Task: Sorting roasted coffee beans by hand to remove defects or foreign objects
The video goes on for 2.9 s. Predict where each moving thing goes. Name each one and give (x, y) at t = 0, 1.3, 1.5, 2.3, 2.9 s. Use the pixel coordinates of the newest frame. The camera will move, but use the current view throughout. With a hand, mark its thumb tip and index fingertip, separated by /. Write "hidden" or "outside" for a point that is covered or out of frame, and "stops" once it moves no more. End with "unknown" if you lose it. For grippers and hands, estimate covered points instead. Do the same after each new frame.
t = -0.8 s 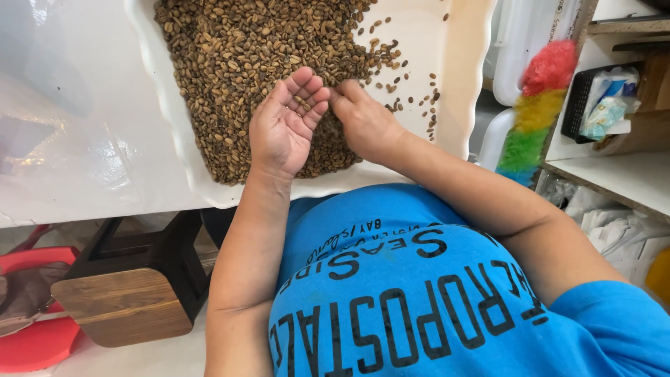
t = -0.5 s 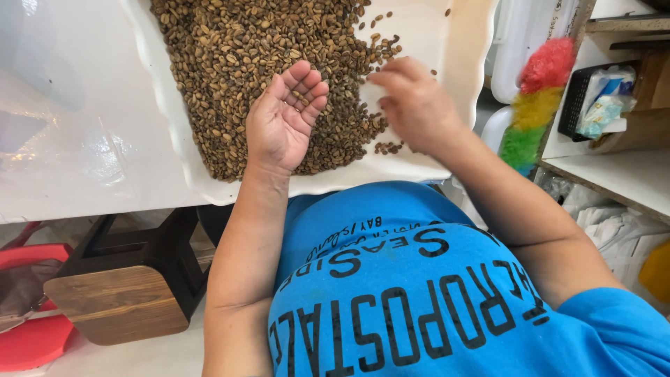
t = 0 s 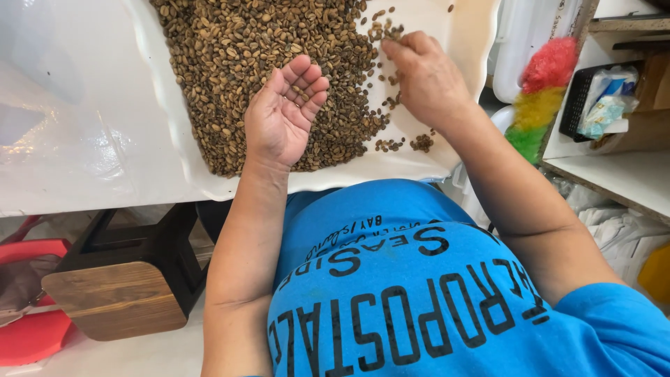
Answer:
small handful of coffee beans: (298, 94) (298, 94) (300, 94) (330, 104) (332, 103)
left hand: (276, 71)/(307, 60) (275, 70)/(307, 59) (279, 71)/(308, 60) (317, 80)/(344, 73) (320, 78)/(346, 71)
right hand: (406, 67)/(387, 43) (390, 84)/(380, 70) (390, 82)/(388, 79) (409, 32)/(406, 26) (391, 32)/(397, 22)

